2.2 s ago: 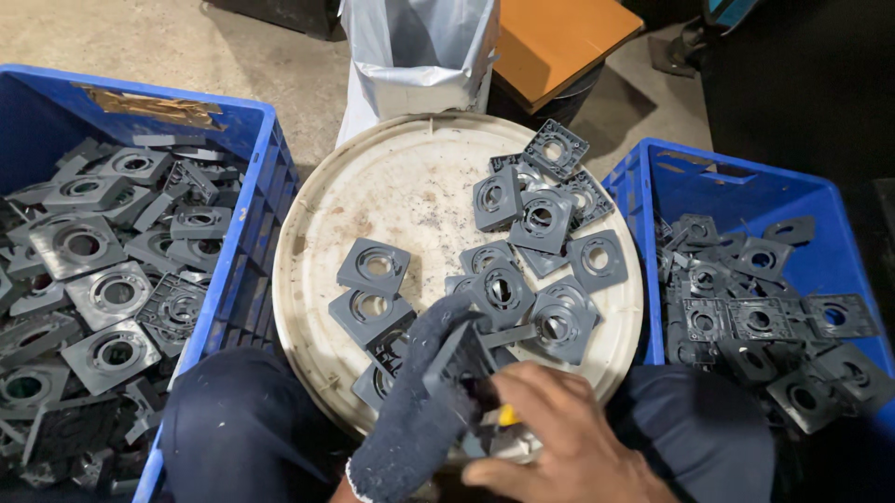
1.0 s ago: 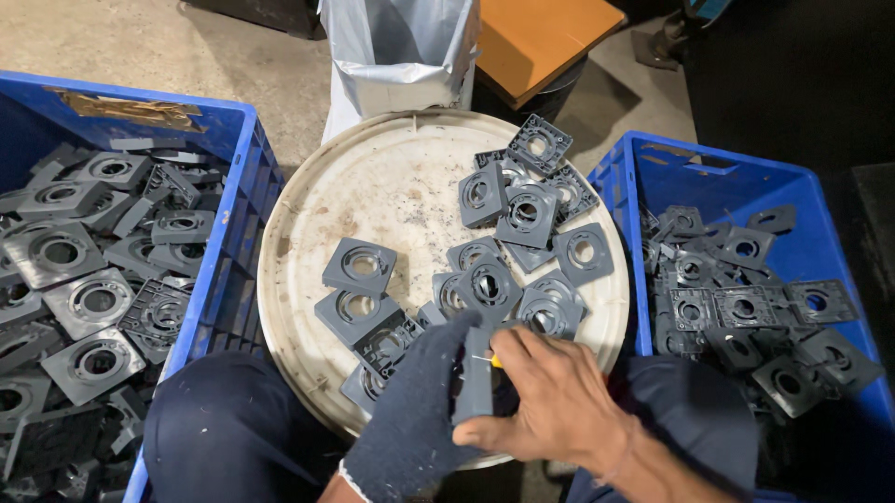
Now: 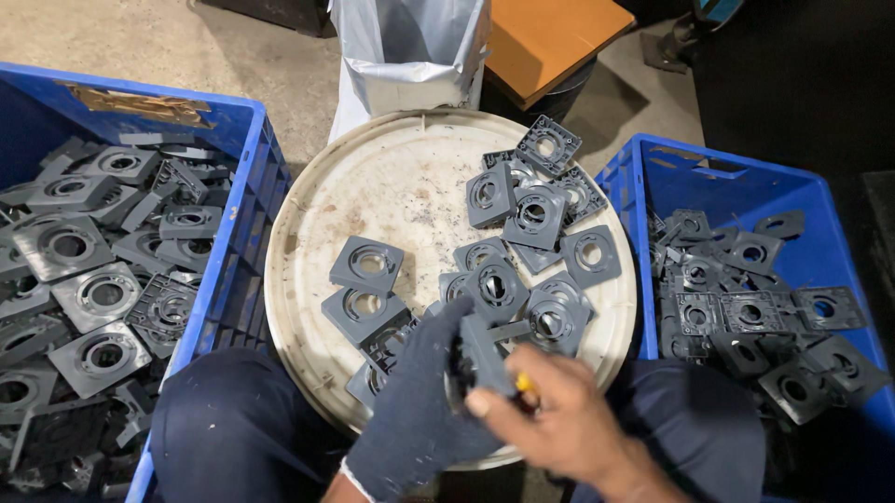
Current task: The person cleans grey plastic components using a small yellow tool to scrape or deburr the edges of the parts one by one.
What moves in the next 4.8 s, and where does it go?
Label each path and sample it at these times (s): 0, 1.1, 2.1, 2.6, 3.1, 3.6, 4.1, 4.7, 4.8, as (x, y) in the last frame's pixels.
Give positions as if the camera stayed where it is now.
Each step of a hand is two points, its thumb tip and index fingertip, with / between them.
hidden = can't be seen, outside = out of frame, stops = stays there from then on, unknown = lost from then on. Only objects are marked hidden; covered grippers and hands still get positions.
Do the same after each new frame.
small yellow utility knife: (524, 381) (532, 363) (558, 385) (517, 366) (492, 368) (497, 368) (529, 390) (513, 411) (513, 409)
grey square plastic part: (480, 363) (456, 355) (112, 226) stops
grey square plastic part: hidden hidden (490, 369) (470, 374) (471, 380) (475, 379) (477, 374) (448, 378) (441, 370)
left hand: (509, 422)/(462, 303) (440, 339)/(426, 304) (526, 426)/(460, 303) (504, 432)/(464, 317) (494, 427)/(461, 322) (501, 429)/(466, 318) (487, 414)/(455, 309) (443, 402)/(465, 336) (449, 397)/(456, 324)
right hand: (479, 398)/(510, 395) (465, 405)/(515, 358) (492, 399)/(500, 384) (497, 385)/(509, 358) (456, 427)/(503, 370) (458, 427)/(508, 368) (482, 404)/(507, 408) (495, 446)/(493, 367) (521, 389)/(508, 349)

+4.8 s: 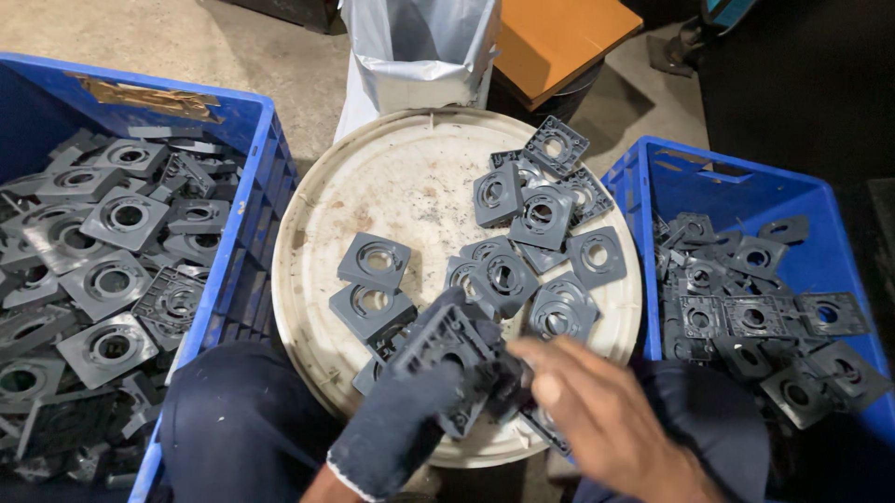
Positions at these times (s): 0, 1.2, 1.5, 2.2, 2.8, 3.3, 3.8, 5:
small yellow utility knife: (522, 406) (520, 388) (495, 438) (523, 398) (544, 367) (568, 338) (574, 333) (506, 369)
grey square plastic part: (450, 366) (470, 379) (472, 383) (474, 361) (471, 375) (298, 311) (89, 234) (89, 234)
grey square plastic part: hidden (502, 376) (502, 376) (502, 376) (502, 376) (502, 376) (533, 337) (489, 378)
left hand: (459, 393)/(465, 321) (515, 464)/(486, 314) (518, 458)/(485, 316) (448, 343)/(453, 303) (456, 353)/(460, 318) (193, 294)/(246, 260) (483, 377)/(453, 309) (506, 441)/(477, 321)
right hand: (530, 386)/(518, 347) (536, 394)/(521, 372) (507, 430)/(502, 411) (532, 358)/(519, 352) (483, 434)/(526, 365) (538, 338)/(559, 339) (527, 340)/(538, 326) (473, 420)/(511, 364)

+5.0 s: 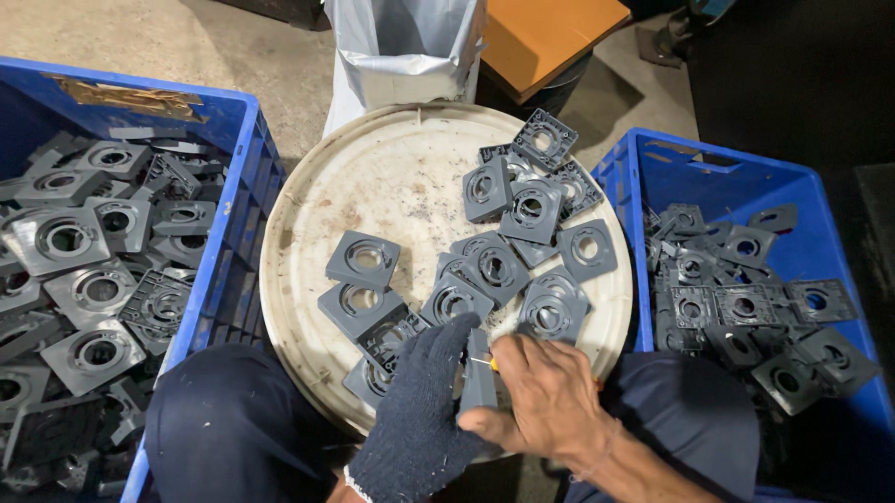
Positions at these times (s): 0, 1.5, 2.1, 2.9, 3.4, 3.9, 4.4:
small yellow utility knife: (496, 365) (502, 353) (530, 363) (511, 337) (502, 385) (501, 362) (516, 351)
grey square plastic part: (477, 374) (486, 361) (486, 355) (462, 367) (477, 382) (470, 372) (487, 389)
left hand: (497, 437)/(466, 317) (491, 406)/(465, 309) (502, 410)/(466, 299) (506, 443)/(473, 307) (515, 452)/(478, 317) (503, 467)/(480, 317) (521, 471)/(499, 328)
right hand: (464, 417)/(502, 359) (472, 403)/(512, 355) (488, 382)/(516, 383) (522, 343)/(509, 333) (523, 400)/(501, 376) (516, 373)/(509, 351) (524, 351)/(518, 343)

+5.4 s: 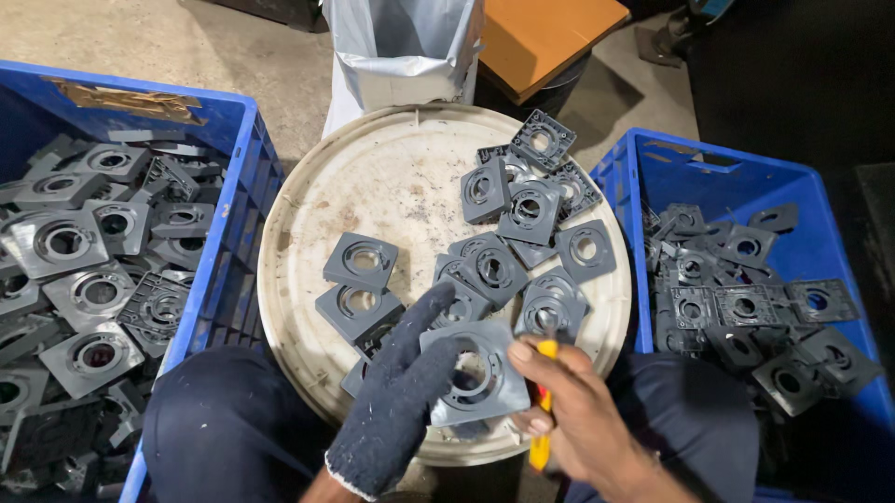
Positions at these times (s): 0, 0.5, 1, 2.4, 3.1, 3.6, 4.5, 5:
small yellow utility knife: (543, 398) (516, 358) (538, 366) (502, 346) (490, 379) (496, 353) (508, 431) (513, 344)
grey square plastic part: (473, 372) (460, 369) (395, 332) (82, 289) stops
grey square plastic part: (540, 414) (540, 414) (540, 414) (461, 360) (465, 361) (477, 366) (459, 374) (473, 382)
left hand: (455, 347)/(452, 295) (443, 342)/(440, 301) (378, 320)/(371, 282) (492, 412)/(451, 304) (488, 398)/(450, 307) (497, 408)/(459, 313) (439, 343)/(475, 333) (516, 461)/(485, 319)
right hand: (528, 353)/(518, 353) (486, 417)/(511, 348) (500, 388)/(534, 368) (486, 385)/(492, 333) (459, 391)/(502, 379) (467, 406)/(511, 362) (480, 420)/(486, 386) (524, 354)/(519, 342)

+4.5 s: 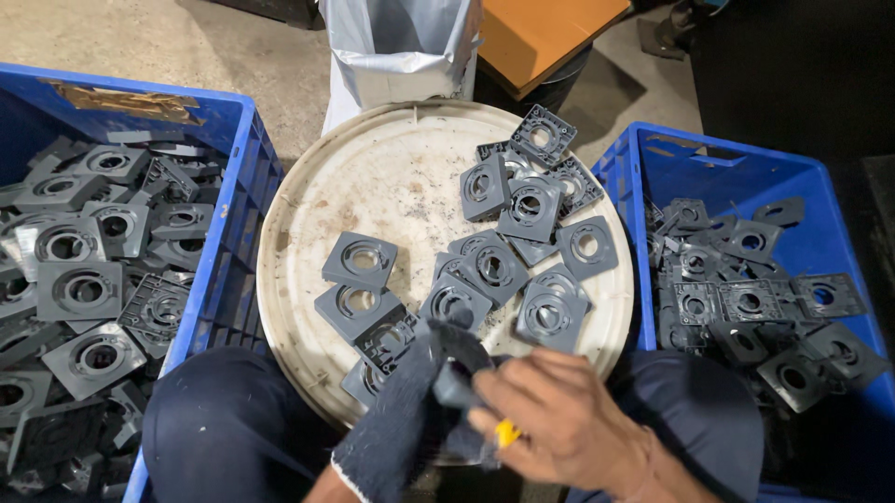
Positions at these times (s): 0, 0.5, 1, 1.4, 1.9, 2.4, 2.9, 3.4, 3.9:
small yellow utility knife: (508, 432) (513, 343) (503, 347) (514, 340) (540, 380) (521, 333) (521, 361) (517, 299) (488, 300)
grey square plastic part: (459, 374) (472, 382) (473, 377) (469, 383) (478, 376) (453, 359) (459, 372) hidden hidden
left hand: (437, 344)/(475, 332) (515, 462)/(484, 318) (511, 464)/(480, 312) (516, 473)/(486, 319) (512, 437)/(469, 297) (435, 333)/(435, 296) (441, 349)/(452, 321) (261, 302)/(261, 278) (478, 387)/(437, 292)
right hand: (479, 421)/(485, 387) (524, 354)/(519, 341) (516, 357)/(510, 347) (527, 348)/(519, 340) (502, 397)/(492, 399) (525, 353)/(524, 330) (476, 424)/(516, 358) (490, 300)/(505, 277) (471, 316)/(492, 297)

